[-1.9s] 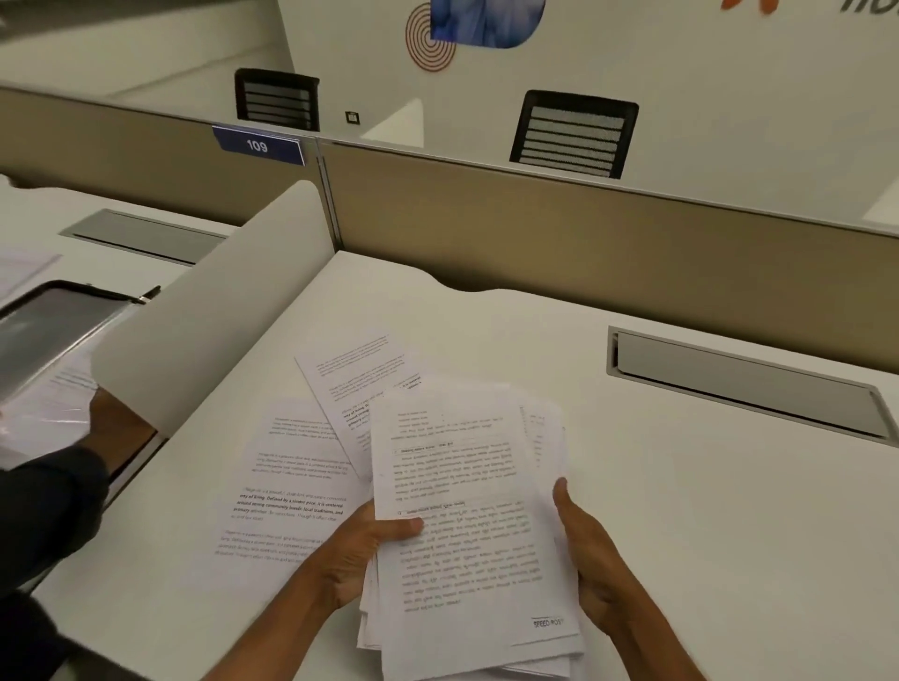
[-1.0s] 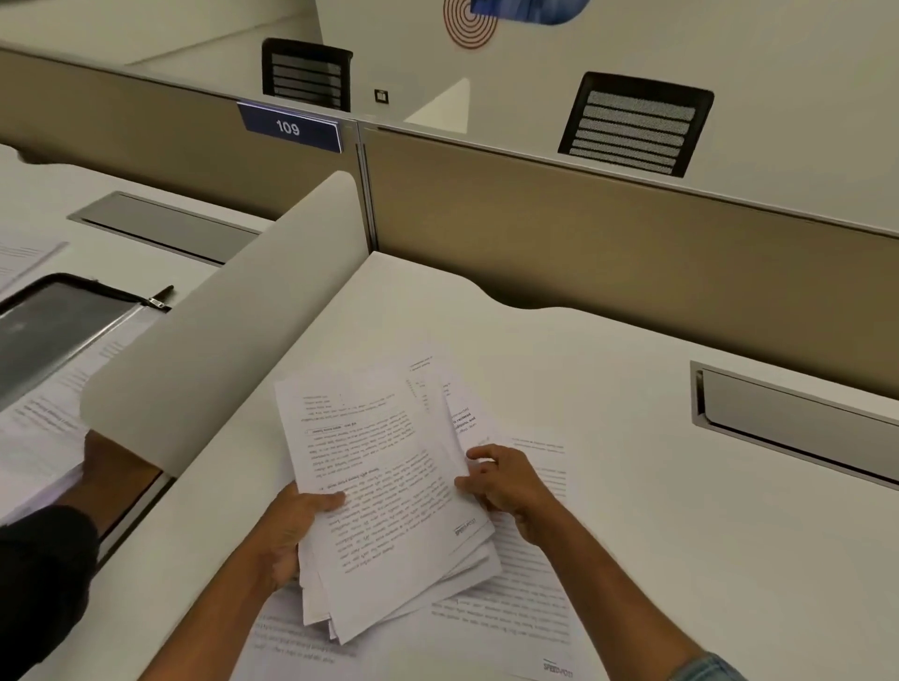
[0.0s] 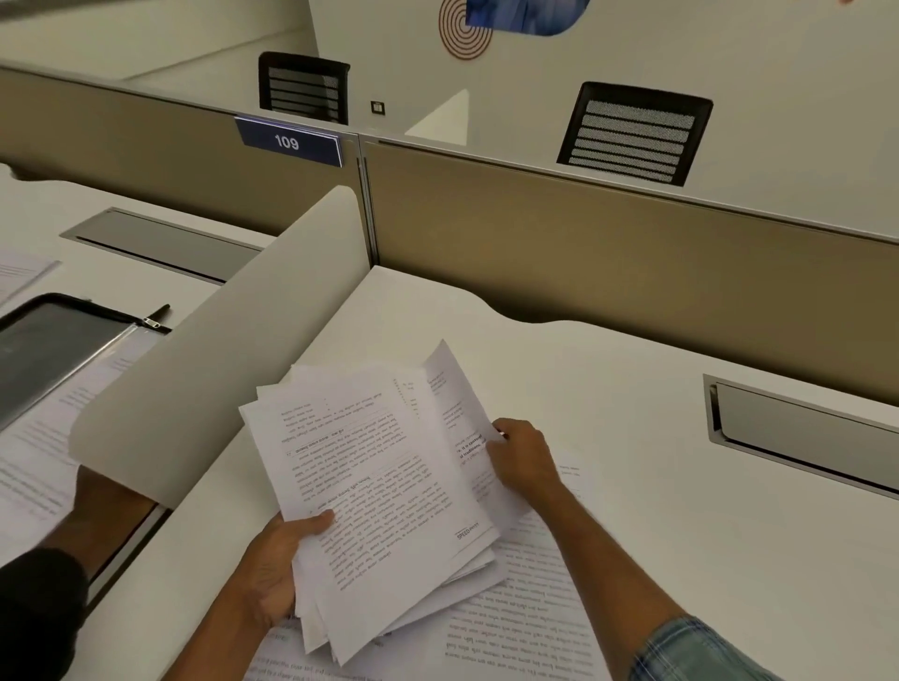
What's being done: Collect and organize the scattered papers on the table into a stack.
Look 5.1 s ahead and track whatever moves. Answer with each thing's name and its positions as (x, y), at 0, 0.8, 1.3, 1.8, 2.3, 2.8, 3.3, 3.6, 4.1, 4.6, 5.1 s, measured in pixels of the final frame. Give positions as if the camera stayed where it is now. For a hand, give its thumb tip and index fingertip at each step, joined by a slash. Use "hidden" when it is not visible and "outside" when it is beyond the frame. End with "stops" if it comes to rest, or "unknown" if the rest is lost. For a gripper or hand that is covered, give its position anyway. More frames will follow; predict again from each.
stack of printed papers: (372, 506) (415, 568) (395, 602) (411, 593) (557, 655) (518, 680) (316, 533) (287, 535) (296, 538) (296, 541) (309, 545)
densely printed paper sheet: (527, 597) (527, 597) (535, 569) (615, 580) (705, 635) hidden hidden hidden hidden hidden hidden
sparsely printed paper sheet: (284, 657) (284, 657) (284, 657) (284, 657) (284, 657) (284, 657) (284, 657) (284, 657) (284, 657) outside (451, 645)
left hand: (336, 521)/(341, 492) (370, 584)/(370, 541) (347, 606)/(337, 563) (363, 612)/(370, 572) (508, 647)/(490, 593) (474, 664)/(459, 601) (275, 559)/(297, 531) (259, 571)/(285, 547) (262, 570)/(287, 547) (263, 571)/(285, 544) (289, 592)/(320, 549)
right hand: (496, 446)/(486, 451) (580, 565)/(576, 573) (543, 611)/(604, 541) (681, 623)/(672, 599) outside/(690, 652) (625, 671)/(607, 650) (494, 629)/(504, 606) (450, 605)/(470, 577) (397, 571)/(442, 557) (390, 578)/(407, 579) (500, 597)/(487, 580)

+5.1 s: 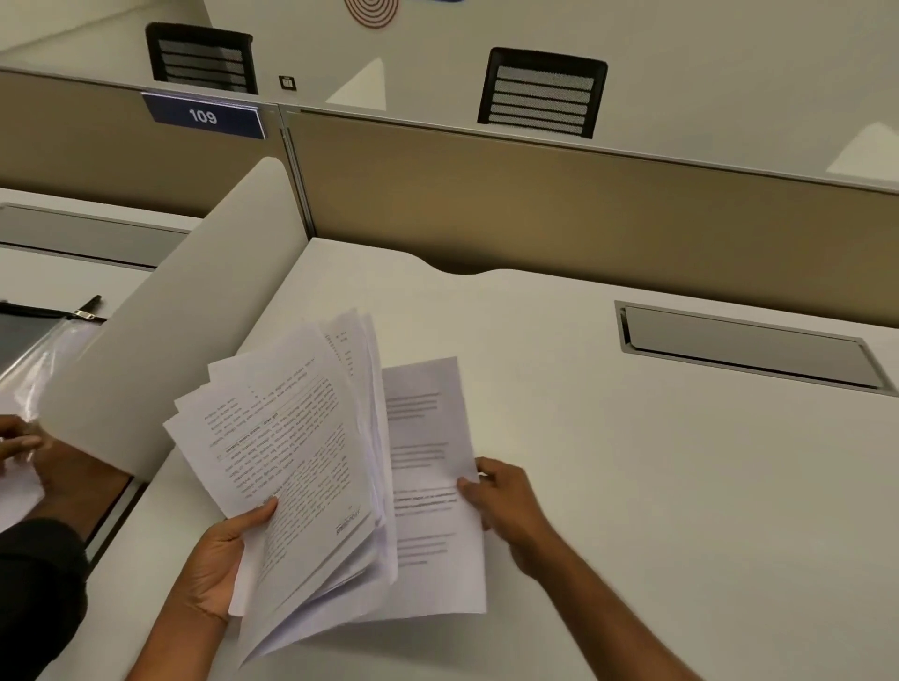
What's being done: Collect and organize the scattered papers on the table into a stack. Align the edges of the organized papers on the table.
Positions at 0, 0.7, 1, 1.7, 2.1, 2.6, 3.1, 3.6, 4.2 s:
stack of printed papers: (292, 477) (565, 509) (694, 532) (809, 489) (795, 493) (805, 500) (849, 517) (853, 520) (803, 503)
sparsely printed paper sheet: (424, 491) outside outside hidden hidden hidden hidden hidden hidden
left hand: (281, 514)/(303, 482) (530, 524)/(526, 491) (655, 540)/(622, 493) (787, 510)/(761, 467) (752, 501)/(730, 463) (761, 482)/(741, 450) (777, 471)/(765, 439) (790, 478)/(776, 443) (777, 491)/(762, 473)
right hand: (463, 486)/(452, 477) (733, 496)/(706, 480) (847, 509)/(804, 500) (869, 530)/(849, 498) (841, 522)/(838, 483) (865, 501)/(854, 464) outside outside (831, 535)/(834, 532)

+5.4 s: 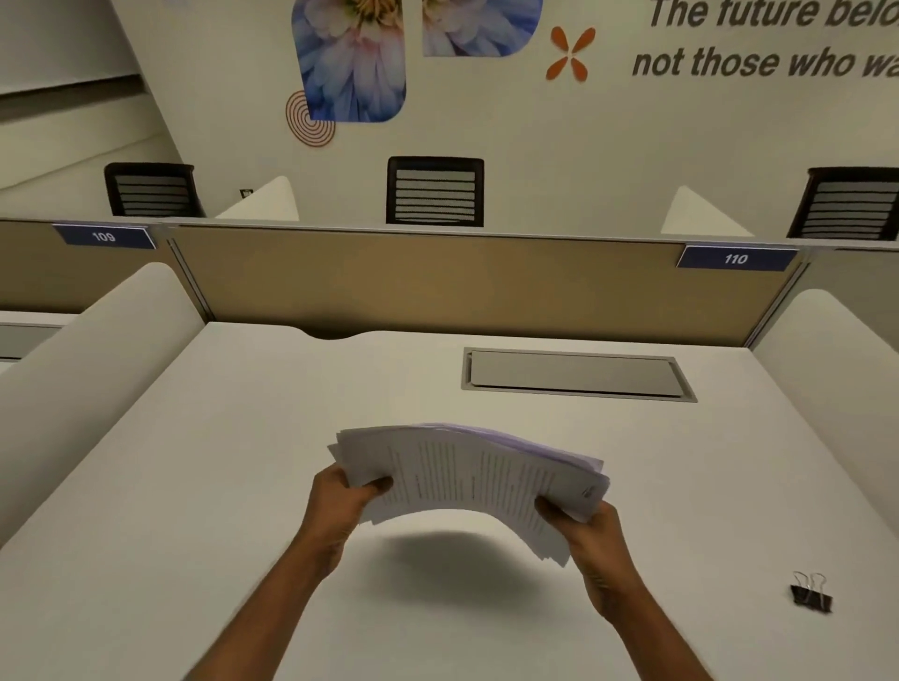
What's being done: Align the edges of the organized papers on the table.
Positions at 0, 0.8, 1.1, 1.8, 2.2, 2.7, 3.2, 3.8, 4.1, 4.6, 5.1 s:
stack of printed papers: (466, 477) (484, 498) (485, 499) (483, 498) (479, 495) (480, 486) (481, 494) (487, 496) (487, 492) (491, 492) (497, 466)
left hand: (390, 485)/(384, 464) (420, 496)/(415, 465) (422, 499)/(418, 473) (410, 467)/(407, 453) (409, 470)/(402, 450) (407, 485)/(404, 457) (398, 474)/(402, 451) (409, 485)/(410, 459) (405, 492)/(411, 463) (416, 499)/(424, 471) (438, 489)/(436, 459)
right hand: (537, 502)/(537, 485) (527, 524)/(540, 497) (540, 531)/(545, 505) (551, 503)/(553, 484) (548, 507)/(551, 485) (541, 506)/(544, 484) (550, 500)/(549, 482) (542, 508)/(550, 489) (551, 518)/(557, 499) (546, 522)/(551, 508) (519, 517)/(534, 490)

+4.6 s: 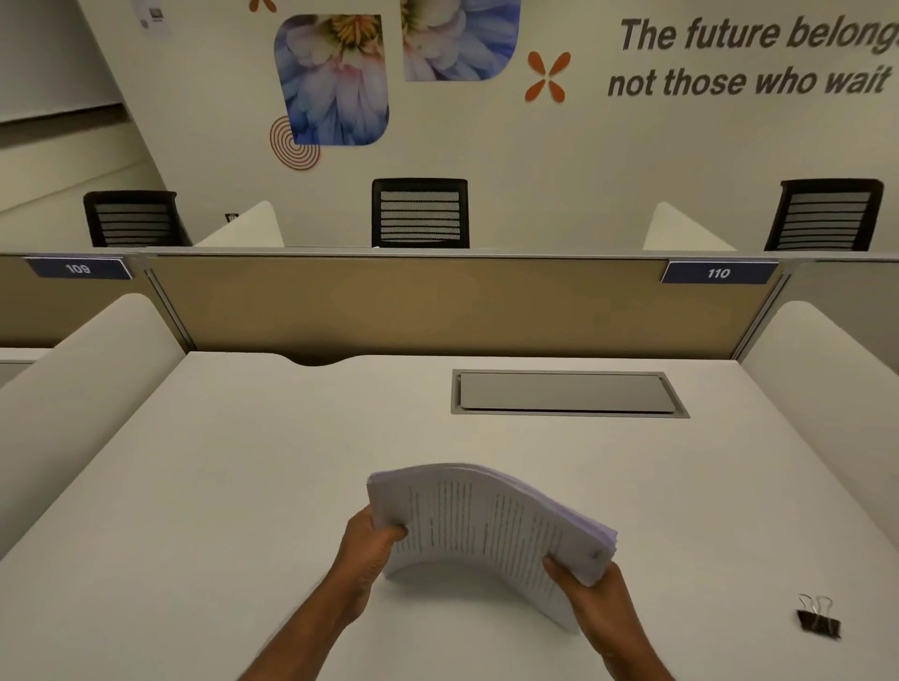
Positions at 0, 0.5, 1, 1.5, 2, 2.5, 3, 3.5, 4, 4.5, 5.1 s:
stack of printed papers: (483, 527) (488, 499) (469, 477) (481, 516) (480, 519) (479, 513) (486, 512) (497, 506) (557, 527) (569, 545) (598, 589)
left hand: (405, 537)/(413, 507) (427, 528)/(425, 494) (424, 487)/(423, 463) (441, 510)/(440, 490) (439, 509)/(436, 482) (440, 509)/(442, 485) (448, 518)/(453, 506) (454, 478)/(463, 476) (518, 461)/(521, 456) (542, 478)/(543, 477) (597, 521)/(597, 536)
right hand: (542, 556)/(546, 541) (513, 556)/(527, 524) (536, 520)/(525, 499) (511, 542)/(512, 518) (504, 527)/(506, 499) (514, 509)/(511, 495) (522, 536)/(511, 528) (532, 541)/(519, 529) (575, 613)/(566, 552) (592, 622)/(581, 559) (658, 492)/(641, 510)

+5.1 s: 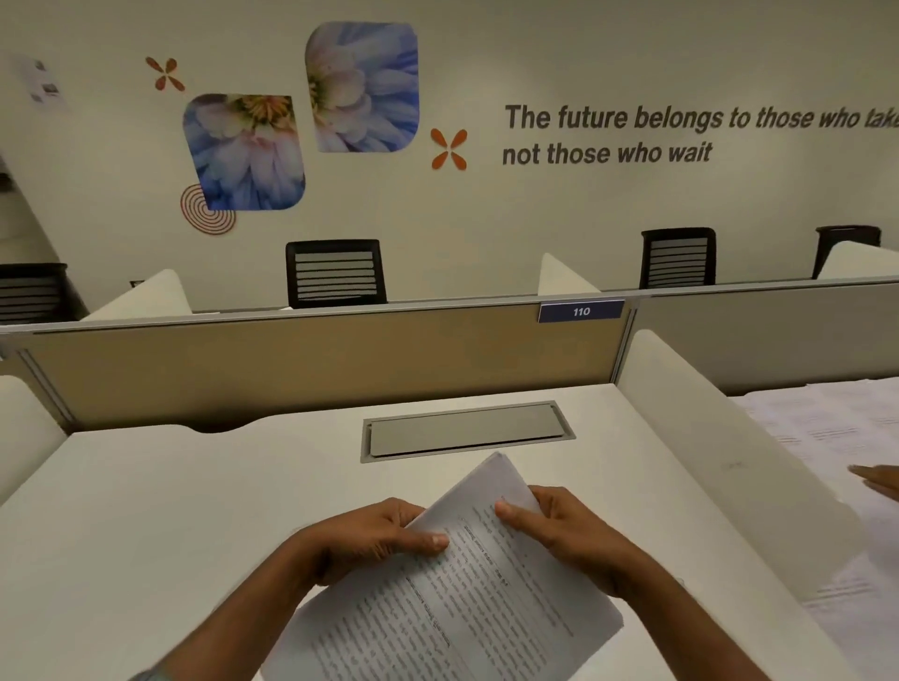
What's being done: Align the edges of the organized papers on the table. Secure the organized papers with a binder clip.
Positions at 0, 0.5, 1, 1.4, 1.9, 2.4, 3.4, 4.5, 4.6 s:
stack of printed papers: (452, 597) (525, 602) (534, 600) (509, 620) (495, 620) (500, 628) (501, 636) (513, 618) (518, 613)
black binder clip: (676, 601) (676, 601) (676, 601) (676, 601) (673, 596) (624, 560) (532, 504) (541, 505) (544, 503)
left hand: (449, 535)/(456, 550) (539, 534)/(523, 549) (541, 518)/(540, 532) (509, 529)/(507, 544) (495, 531)/(493, 545) (504, 538)/(504, 551) (509, 539)/(514, 543) (517, 519)/(518, 524) (520, 518)/(524, 523)
right hand: (494, 501)/(492, 520) (569, 518)/(566, 548) (576, 528)/(561, 549) (663, 585)/(671, 577) (683, 595)/(679, 594) (635, 549)/(621, 551) (527, 489)/(525, 473) (531, 486)/(534, 484) (534, 482)/(532, 477)

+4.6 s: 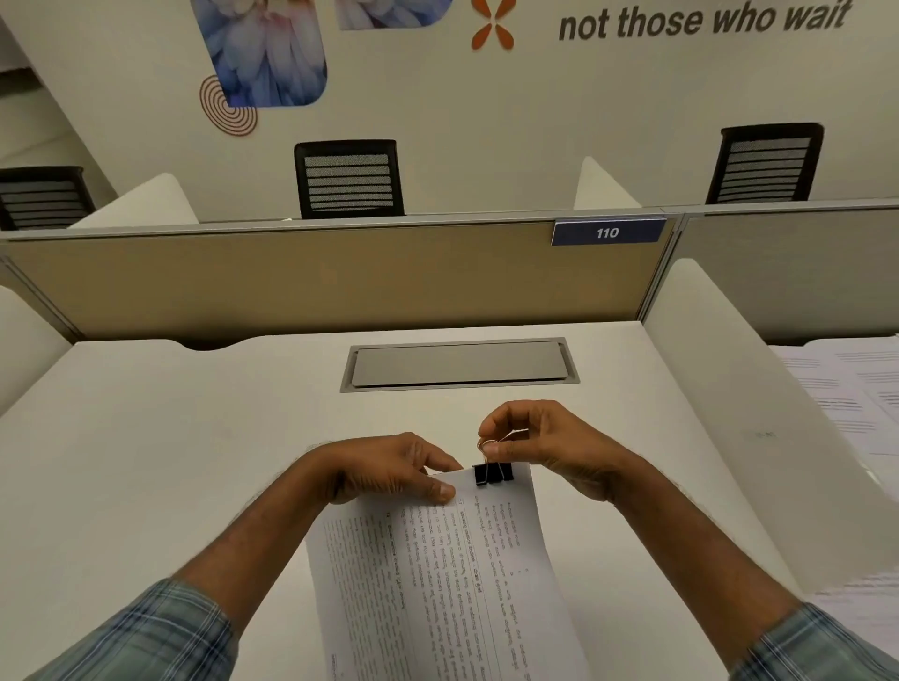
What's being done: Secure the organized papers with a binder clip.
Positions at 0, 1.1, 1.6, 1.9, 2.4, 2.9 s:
stack of printed papers: (438, 593) (580, 453) (626, 469) (626, 479) (625, 480) (614, 480)
black binder clip: (493, 472) (509, 365) (553, 394) (551, 403) (554, 407) (544, 409)
left hand: (459, 488)/(469, 490) (522, 396)/(524, 388) (571, 441)/(574, 433) (572, 454)/(565, 455) (573, 464)/(559, 452) (562, 470)/(548, 456)
right hand: (484, 448)/(484, 440) (637, 460)/(637, 457) (678, 461)/(679, 457) (675, 475)/(681, 472) (677, 474)/(698, 469) (660, 476)/(685, 480)

